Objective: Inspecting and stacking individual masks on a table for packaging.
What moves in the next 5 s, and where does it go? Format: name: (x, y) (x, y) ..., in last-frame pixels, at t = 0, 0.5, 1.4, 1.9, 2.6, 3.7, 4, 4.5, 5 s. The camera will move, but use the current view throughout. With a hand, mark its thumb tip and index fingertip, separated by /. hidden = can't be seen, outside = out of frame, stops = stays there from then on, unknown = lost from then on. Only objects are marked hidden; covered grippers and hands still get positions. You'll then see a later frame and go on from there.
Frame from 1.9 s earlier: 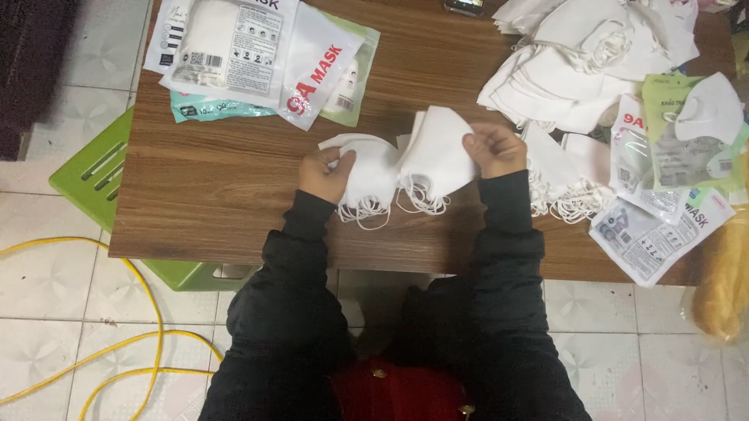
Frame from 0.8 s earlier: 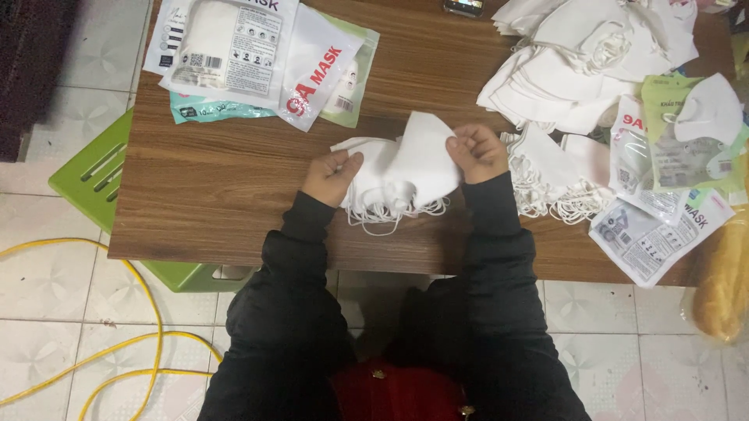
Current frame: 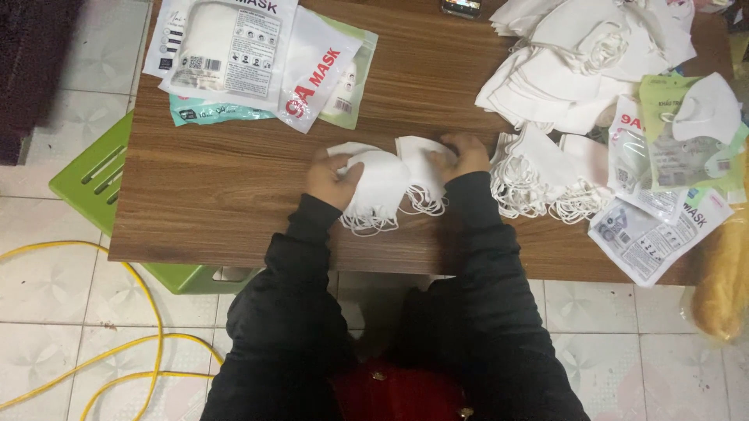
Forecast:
white folded mask: (421, 164) (421, 161) (399, 175) (386, 180) hidden hidden hidden hidden hidden
white folded mask: hidden hidden hidden hidden (428, 161) (396, 174) (384, 177) hidden hidden
left hand: (360, 162)/(357, 159) (345, 151)/(332, 144) (361, 148)/(365, 146) (368, 154)/(371, 154) (355, 146)/(358, 144) (359, 150)/(362, 146) (369, 152)/(369, 149) (356, 146)/(358, 143) (355, 147)/(358, 144)
right hand: (430, 150)/(443, 137) (426, 165)/(447, 143) (413, 156)/(418, 149) (402, 159)/(407, 153) (430, 166)/(448, 146) (412, 153)/(417, 148) (403, 157)/(409, 152) (428, 162)/(445, 144) (426, 163)/(437, 153)

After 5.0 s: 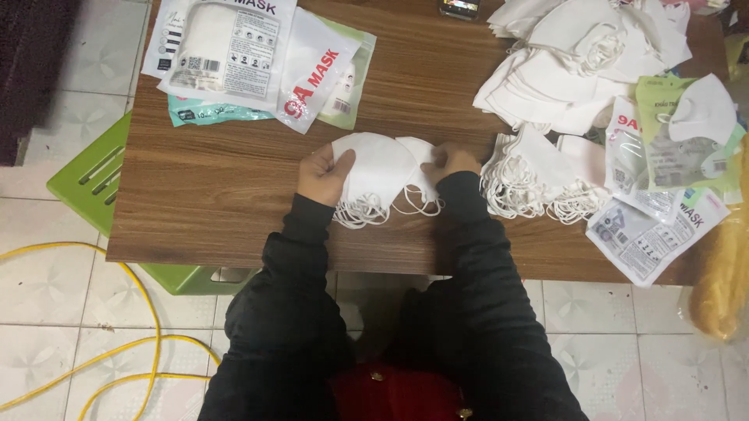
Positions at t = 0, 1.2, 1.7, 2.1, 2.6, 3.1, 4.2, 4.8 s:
stack of white masks: (371, 173) (367, 171) (360, 174) (376, 179) (374, 173) (369, 171) (375, 177) (344, 138)
white folded mask: (421, 161) (431, 149) (400, 172) (385, 178) hidden hidden hidden hidden
white folded mask: hidden hidden hidden hidden (423, 159) (441, 134) (393, 175) hidden
left hand: (353, 148)/(356, 145) (349, 147)/(349, 142) (358, 149)/(358, 143) (371, 158)/(367, 151) (360, 151)/(358, 147) (353, 148)/(350, 141) (368, 154)/(365, 148) (307, 130)/(294, 113)
right hand: (424, 164)/(435, 154) (458, 135)/(465, 134) (414, 154)/(423, 151) (401, 159)/(409, 156) (429, 162)/(448, 146) (451, 138)/(463, 134) (402, 163)/(410, 162) (356, 165)/(364, 161)

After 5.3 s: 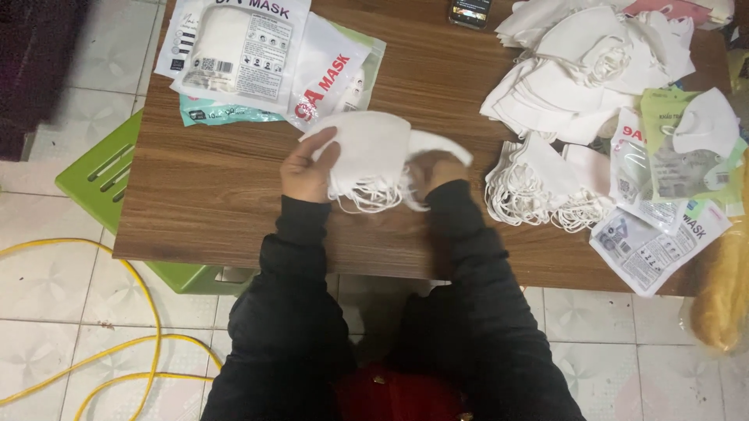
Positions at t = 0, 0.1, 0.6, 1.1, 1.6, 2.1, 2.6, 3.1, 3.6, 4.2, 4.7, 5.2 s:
stack of white masks: (365, 152) (371, 161) (384, 185) (374, 180) (379, 183) (383, 183) (380, 182) (370, 178) (379, 182) (382, 182) (377, 176) (370, 180)
small bundle of white masks: (433, 152) (442, 159) (446, 172) stops
white folded mask: hidden hidden (440, 158) (444, 149) (392, 186) hidden hidden hidden hidden hidden hidden hidden
white folded mask: hidden hidden hidden hidden hidden (439, 158) (442, 158) (417, 168) (392, 185) hidden hidden hidden
white folded mask: hidden hidden hidden hidden hidden hidden hidden hidden hidden (436, 158) (444, 153) (409, 175)
left hand: (339, 146)/(333, 131) (349, 151)/(345, 139) (363, 166)/(375, 156) (362, 156)/(366, 151) (372, 157)/(372, 158) (367, 158)/(371, 159) (361, 155)/(366, 157) (357, 149)/(359, 150) (373, 155)/(373, 157) (369, 153)/(364, 155) (357, 148)/(358, 148) (369, 150)/(366, 153)
right hand: (411, 169)/(422, 170) (425, 163)/(438, 156) (443, 163)/(471, 138) (473, 133)/(477, 130) (405, 164)/(409, 158) (439, 160)/(473, 134) (465, 139)/(470, 137) (439, 146)/(443, 142) (408, 158)/(412, 155) (439, 161)/(467, 138) (469, 134)/(473, 133) (427, 150)/(429, 147)

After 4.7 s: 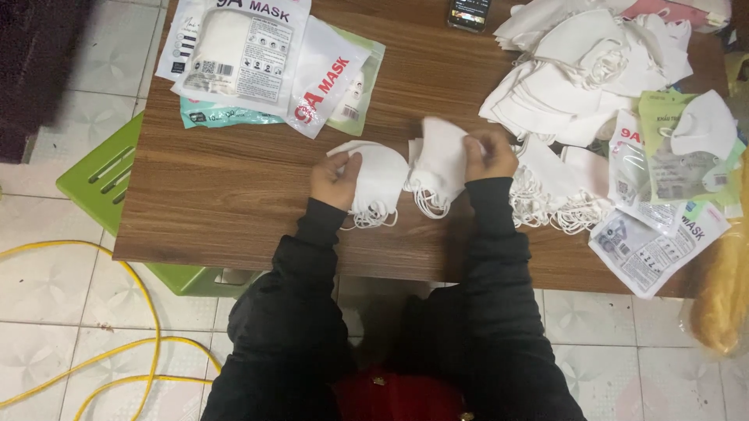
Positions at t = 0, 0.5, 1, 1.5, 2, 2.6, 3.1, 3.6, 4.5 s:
stack of white masks: (376, 179) (369, 183) (381, 187) (386, 185) (384, 185) (372, 177) (374, 184) (370, 185) (388, 189)
white folded mask: (442, 156) (408, 178) (394, 187) hidden hidden hidden hidden hidden hidden
white folded mask: hidden hidden hidden (436, 162) (432, 164) (440, 164) (403, 184) (406, 176) (395, 189)
left hand: (356, 151)/(357, 151) (368, 153)/(365, 156) (375, 160)/(372, 162) (370, 159)/(371, 159) (367, 160)/(370, 160) (355, 153)/(353, 152) (376, 157)/(372, 159) (372, 155)/(368, 157) (378, 166)/(375, 167)
right hand: (467, 137)/(471, 136) (426, 153)/(427, 150) (412, 158)/(414, 154) (443, 166)/(463, 139) (450, 158)/(456, 147) (460, 149)/(463, 143) (416, 165)/(419, 157) (426, 153)/(430, 147) (431, 152)/(432, 147)

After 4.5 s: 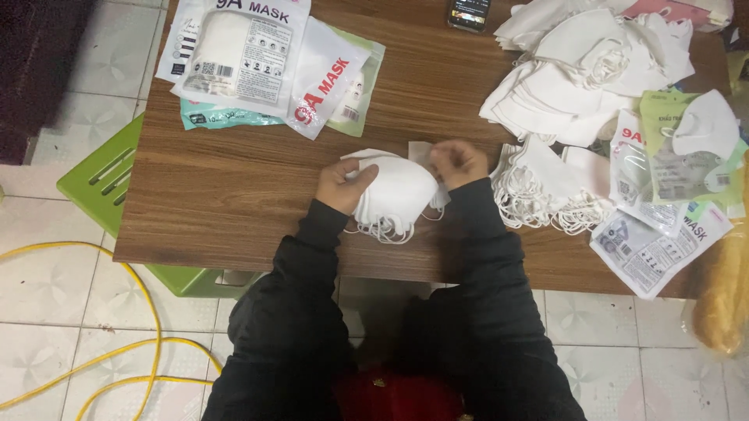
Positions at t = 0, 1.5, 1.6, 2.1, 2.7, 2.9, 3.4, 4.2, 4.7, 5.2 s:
stack of white masks: (389, 189) (367, 182) (367, 183) (382, 184) (384, 182) (384, 182) (375, 174) (382, 184) stops
white folded mask: hidden (415, 173) (408, 178) (393, 183) hidden hidden hidden hidden hidden hidden
white folded mask: hidden hidden hidden hidden (433, 166) (431, 166) (459, 140) (397, 183) hidden hidden
left hand: (378, 166)/(375, 167) (366, 153)/(366, 151) (368, 153)/(371, 152) (372, 157)/(372, 156) (368, 155)/(370, 153) (368, 156)/(369, 154) (351, 152)/(353, 148) (373, 158)/(375, 156) (365, 154)/(365, 151) (365, 154)/(364, 150)
right hand: (431, 152)/(432, 147) (429, 156)/(436, 152) (424, 159)/(431, 155) (421, 151)/(422, 151) (437, 170)/(454, 158) (440, 167)/(451, 160) (487, 135)/(492, 135) (411, 165)/(416, 162) (440, 152)/(445, 147) (441, 168)/(447, 165)

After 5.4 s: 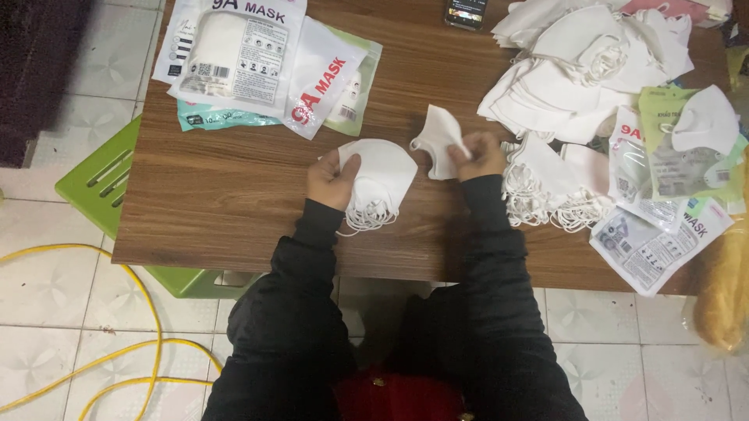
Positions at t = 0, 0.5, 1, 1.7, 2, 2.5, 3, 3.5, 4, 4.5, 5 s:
stack of white masks: (376, 178) (368, 182) (376, 182) (326, 136) (352, 150) (373, 179) (371, 180) (381, 184) (388, 188) (384, 183) (371, 185)
white folded mask: (440, 140) (397, 178) (385, 180) hidden hidden hidden hidden hidden hidden hidden hidden
small bundle of white masks: hidden hidden hidden (239, 225) (376, 171) (469, 144) stops
white folded mask: hidden hidden hidden hidden hidden (437, 159) (428, 167) (393, 190) hidden hidden hidden
white folded mask: hidden hidden hidden hidden hidden hidden hidden hidden (440, 151) (447, 146) (408, 184)
left hand: (357, 152)/(355, 148) (363, 153)/(360, 149) (370, 159)/(367, 153) (288, 142)/(274, 120) (330, 149)/(322, 132) (357, 168)/(360, 156) (365, 163)/(364, 157) (378, 163)/(381, 163) (370, 164)/(371, 165) stops
right hand: (457, 143)/(469, 140) (408, 172)/(416, 156) (403, 165)/(410, 154) (352, 194)/(364, 172) (438, 160)/(447, 149) (437, 170)/(463, 143) (449, 151)/(454, 146) (406, 165)/(408, 159) (439, 162)/(464, 135) (467, 139)/(474, 133) (417, 167)/(421, 163)

